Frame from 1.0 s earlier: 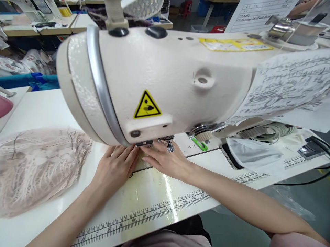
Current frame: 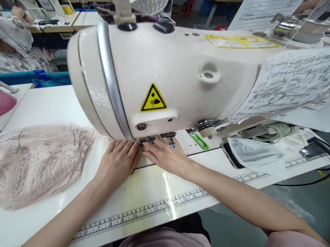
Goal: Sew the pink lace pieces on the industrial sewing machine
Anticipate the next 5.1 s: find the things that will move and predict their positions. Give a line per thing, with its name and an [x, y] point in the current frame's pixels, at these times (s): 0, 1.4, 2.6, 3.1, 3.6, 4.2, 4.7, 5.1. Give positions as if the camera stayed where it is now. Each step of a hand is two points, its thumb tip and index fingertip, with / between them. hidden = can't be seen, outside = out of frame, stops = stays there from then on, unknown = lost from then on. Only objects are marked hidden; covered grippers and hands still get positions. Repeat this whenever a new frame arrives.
pink lace piece: [106, 143] [112, 130] [112, 130] [112, 130] hidden hidden hidden hidden
pink lace piece: [42, 163] outside hidden hidden [143, 188] [142, 181] stops
left hand: [139, 152]/[139, 141] [82, 144]/[85, 140] unknown
right hand: [145, 151]/[143, 138] [151, 150]/[144, 140] [150, 148]/[148, 142] [151, 146]/[149, 142] [162, 139]/[151, 141] [158, 146]/[143, 140] [158, 144]/[143, 136] [157, 143]/[143, 139]

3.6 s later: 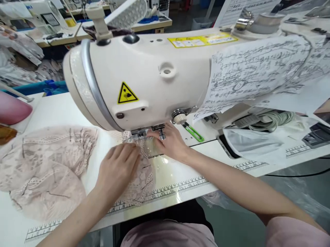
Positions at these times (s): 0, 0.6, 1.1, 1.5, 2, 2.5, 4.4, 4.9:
pink lace piece: [138, 175] [139, 170] [138, 170] [140, 170] [140, 170] [130, 157] [135, 151] [135, 151]
left hand: [139, 153]/[138, 147] [144, 152]/[143, 138] [144, 151]/[142, 138] [142, 151]/[142, 137] [143, 155]/[145, 145] [132, 184]/[135, 182] [137, 159]/[140, 150] [138, 159]/[140, 151]
right hand: [156, 133]/[147, 135] [155, 140]/[141, 136] [154, 139]/[140, 132] [153, 138]/[141, 135] [155, 139]/[147, 141] [151, 147]/[152, 151] unknown

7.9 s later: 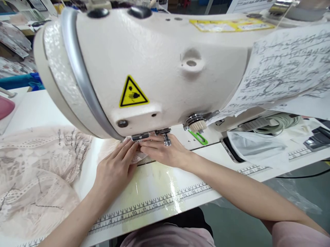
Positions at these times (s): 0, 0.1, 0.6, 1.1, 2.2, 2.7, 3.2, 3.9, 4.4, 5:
left hand: [132, 156]/[138, 144] [133, 157]/[139, 143] [137, 156]/[141, 144] [138, 158]/[144, 148] [129, 156]/[134, 142] [126, 157]/[138, 143] [131, 157]/[137, 142] [137, 156]/[141, 143] [137, 155]/[142, 141] [134, 158]/[143, 145]
right hand: [149, 146]/[143, 150] [150, 144]/[144, 149] [150, 141]/[146, 145] [151, 141]/[146, 143] [141, 153]/[140, 155] [143, 154]/[140, 159] unknown

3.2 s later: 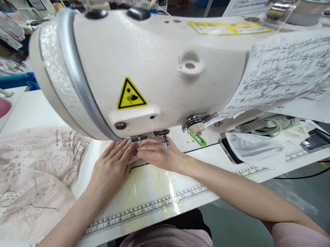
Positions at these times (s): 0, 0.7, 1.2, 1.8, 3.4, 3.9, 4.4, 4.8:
left hand: [130, 158]/[136, 143] [136, 157]/[139, 144] [136, 156]/[141, 142] [133, 159]/[142, 146] [135, 156]/[137, 142] [136, 156]/[139, 141] [135, 158]/[142, 147] [135, 158]/[137, 148]

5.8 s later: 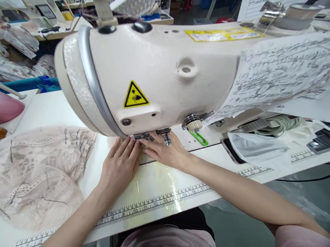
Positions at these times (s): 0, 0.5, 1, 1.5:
pink lace piece: [121, 141] [121, 141] [120, 136] [118, 131]
right hand: [145, 149]/[141, 139] [145, 148]/[142, 137] [153, 148]/[151, 139] [151, 140]/[151, 137]

